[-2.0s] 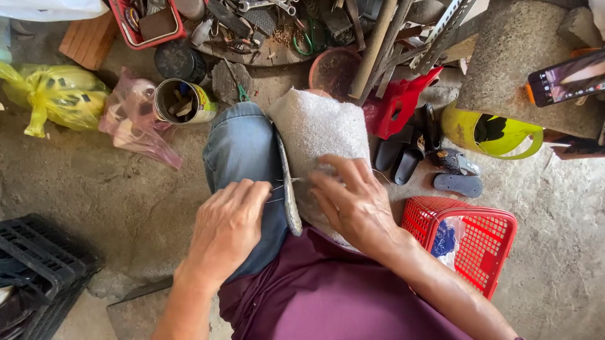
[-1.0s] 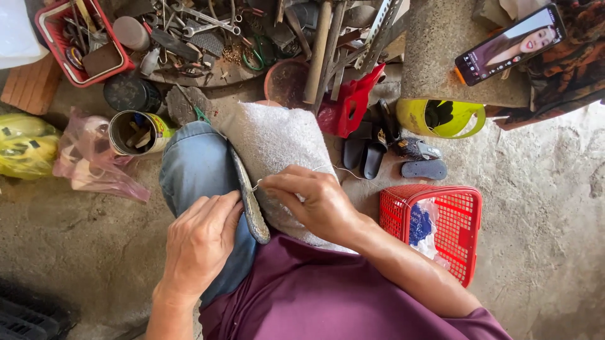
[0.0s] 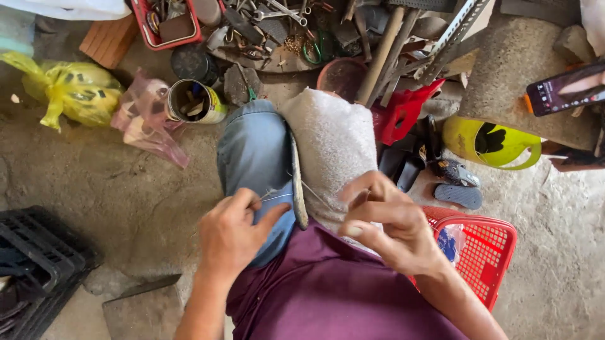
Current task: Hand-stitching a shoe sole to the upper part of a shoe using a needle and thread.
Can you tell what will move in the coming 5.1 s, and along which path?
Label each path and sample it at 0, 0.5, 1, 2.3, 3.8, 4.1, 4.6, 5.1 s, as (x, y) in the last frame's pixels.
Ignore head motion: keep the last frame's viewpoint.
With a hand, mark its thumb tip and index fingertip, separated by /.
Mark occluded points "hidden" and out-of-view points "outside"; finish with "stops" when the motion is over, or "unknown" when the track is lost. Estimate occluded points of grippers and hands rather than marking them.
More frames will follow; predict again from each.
black shoe sole with white stitching: (297, 179) (311, 165) (314, 163) (318, 158) (305, 174) (315, 165) (320, 163) (326, 156)
stitching needle (awl): (274, 197) (288, 194) (314, 185) (93, 254) (309, 227) (325, 220) (339, 218) (327, 170)
white thread: (314, 194) (299, 178) (256, 200) (216, 210) (230, 208) (237, 206) (251, 202) (257, 195)
left hand: (287, 209)/(253, 216) (300, 194)/(290, 190) (321, 204)/(315, 207) (98, 265)/(94, 267) (300, 207)/(306, 197) (318, 205)/(327, 189) (325, 201)/(335, 186) (313, 203)/(316, 171)
right hand: (348, 228)/(339, 234) (337, 195)/(330, 170) (344, 183)/(334, 179) (352, 174)/(360, 189) (334, 193)/(337, 206) (342, 217)/(338, 168) (336, 187)/(356, 194) (361, 173)/(362, 193)

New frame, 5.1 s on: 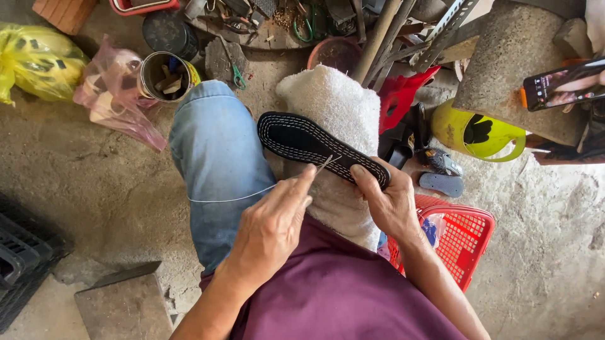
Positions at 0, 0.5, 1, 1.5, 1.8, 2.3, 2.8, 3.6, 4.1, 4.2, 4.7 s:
black shoe sole with white stitching: (320, 146) (319, 146) (309, 153) (310, 154) (300, 166) (298, 164) (288, 174) (289, 172) (303, 166) (307, 162) (316, 158)
stitching needle (awl): (323, 164) (339, 163) (320, 168) (309, 171) (302, 173) (300, 176) (226, 203) (289, 194) (308, 188) (321, 186) (299, 199)
white thread: (241, 197) (241, 197) (241, 197) (241, 197) (341, 165) (317, 177) (263, 190) (299, 187) (296, 177) (221, 202) (276, 199)
left hand: (307, 200)/(312, 166) (317, 196)/(337, 170) (295, 189)/(318, 170) (298, 183)/(324, 170) (281, 187)/(295, 185) (298, 183)/(291, 186) (257, 215)/(214, 226) (284, 192)/(281, 174) (301, 178)/(294, 181) (305, 170)/(302, 163) (243, 263)/(216, 274)
right hand: (357, 167)/(357, 188) (355, 167)/(353, 181) (333, 180)/(332, 171) (330, 188)/(330, 171) (372, 156)/(378, 150) (335, 187)/(327, 177) (326, 192)/(322, 175) (295, 228)/(306, 174) (346, 198)/(332, 180) (354, 192)/(338, 178) (365, 184)/(348, 187)

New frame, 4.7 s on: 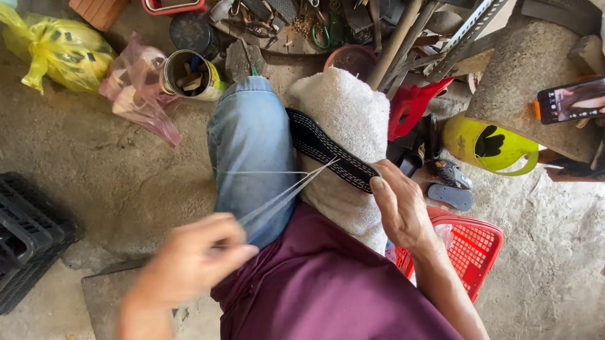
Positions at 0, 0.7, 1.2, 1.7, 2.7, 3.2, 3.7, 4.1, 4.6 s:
black shoe sole with white stitching: (331, 152) (328, 148) (330, 149) (328, 146) (330, 144) (330, 144) (328, 145) (314, 156) (308, 157)
stitching needle (awl): (312, 191) (279, 207) (352, 210) (349, 210) (348, 166) (347, 166) (326, 165) (310, 165) (310, 162)
white thread: (288, 192) (295, 166) (377, 159) (256, 185) (264, 186) (264, 186) (264, 186) (332, 168) (324, 173)
left hand: (254, 250)/(227, 258) (279, 183)/(270, 156) (338, 191)/(349, 174) (337, 189)/(352, 175) (325, 198)/(344, 178) (324, 196)/(344, 176) (318, 183)/(349, 161) (285, 173)/(301, 170) (293, 170)/(301, 170)
right hand: (378, 179)/(361, 183) (381, 179)/(394, 201) (428, 158)/(420, 170) (380, 168)/(356, 162) (363, 171)/(362, 180) (361, 170)/(359, 178) (352, 179)/(351, 167) (337, 182)/(337, 164) (337, 186)/(333, 180)

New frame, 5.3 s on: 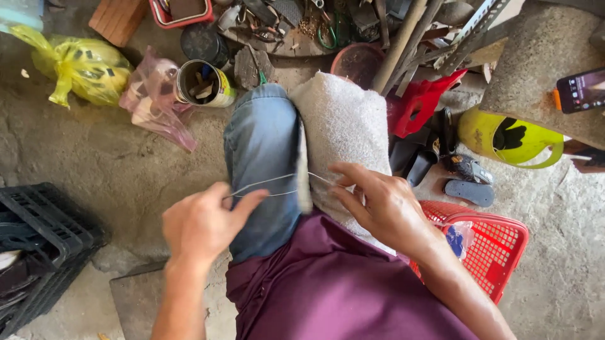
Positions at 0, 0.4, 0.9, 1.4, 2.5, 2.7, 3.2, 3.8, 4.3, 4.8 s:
black shoe sole with white stitching: (302, 168) (302, 168) (309, 163) (320, 162) (331, 149) (330, 149) (331, 149) (330, 150) (332, 143) (331, 142)
stitching needle (awl): (239, 192) (284, 194) (300, 188) (317, 182) (178, 201) (326, 200) (352, 215) (349, 213) (347, 162) (350, 159)
white thread: (272, 180) (312, 180) (299, 175) (312, 169) (279, 178) (248, 188) (383, 157) (260, 193) (264, 186) (264, 186)
left hand: (265, 199)/(221, 214) (279, 195)/(261, 212) (301, 193)/(304, 196) (308, 175)/(303, 173) (157, 188)/(153, 178) (319, 191)/(308, 155) (339, 196)/(349, 180) (333, 195)/(349, 178) (326, 195)/(336, 172) (325, 193)/(345, 169)
right hand: (337, 191)/(333, 167) (385, 253)/(361, 247) (327, 201)/(324, 177) (354, 197)/(346, 188) (380, 180)/(377, 196) (381, 183)/(381, 201) (452, 149)/(440, 154) (367, 202)/(366, 186) (377, 170)/(374, 174) (377, 167)/(373, 174)

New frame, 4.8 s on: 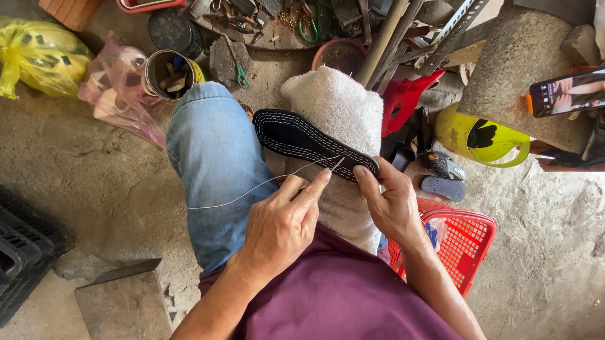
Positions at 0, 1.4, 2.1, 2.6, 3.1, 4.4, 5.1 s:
black shoe sole with white stitching: (315, 144) (301, 165) (293, 170) (290, 171) (294, 169) (315, 149) (312, 155)
stitching needle (awl): (337, 164) (305, 176) (286, 186) (257, 195) (292, 200) (47, 261) (347, 227)
white thread: (246, 195) (320, 171) (306, 186) (300, 197) (226, 207) (210, 198) (241, 203)
left hand: (311, 200)/(331, 176) (296, 185)/(298, 181) (296, 194)/(264, 203) (276, 206)/(242, 217) (290, 196)/(286, 182) (73, 256)/(63, 254) (333, 205)/(338, 187)
right hand: (362, 172)/(359, 177) (328, 177)/(329, 166) (321, 197)/(317, 172) (342, 235)/(335, 245) (299, 219)/(316, 173) (367, 175)/(367, 190) (362, 198)/(356, 183)

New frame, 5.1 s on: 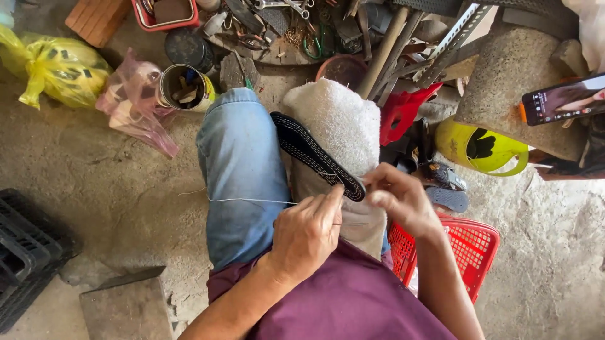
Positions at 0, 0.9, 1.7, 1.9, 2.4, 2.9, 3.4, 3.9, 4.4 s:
black shoe sole with white stitching: (318, 157) (320, 155) (321, 151) (321, 152) (315, 152) (317, 160) (305, 170) (305, 170) (294, 176)
stitching needle (awl): (352, 225) (345, 217) (347, 169) (347, 170) (332, 172) (320, 177) (309, 181) (305, 186) (221, 212)
white thread: (251, 200) (253, 198) (263, 192) (263, 192) (263, 192) (263, 192) (321, 183) (317, 184) (264, 196)
left hand: (337, 203)/(343, 186) (330, 199)/(345, 182) (325, 200)/(344, 178) (324, 201)/(343, 178) (303, 199)/(329, 173) (308, 189)/(332, 174) (288, 196)/(298, 192) (305, 193)/(297, 189) (247, 219)/(204, 235)
right hand: (365, 197)/(360, 185) (360, 198)/(359, 187) (368, 176)/(367, 189) (368, 176)/(365, 189) (339, 184)/(350, 190) (337, 193)/(341, 184) (332, 195)/(333, 189) (324, 195)/(319, 174) (326, 207)/(325, 203)

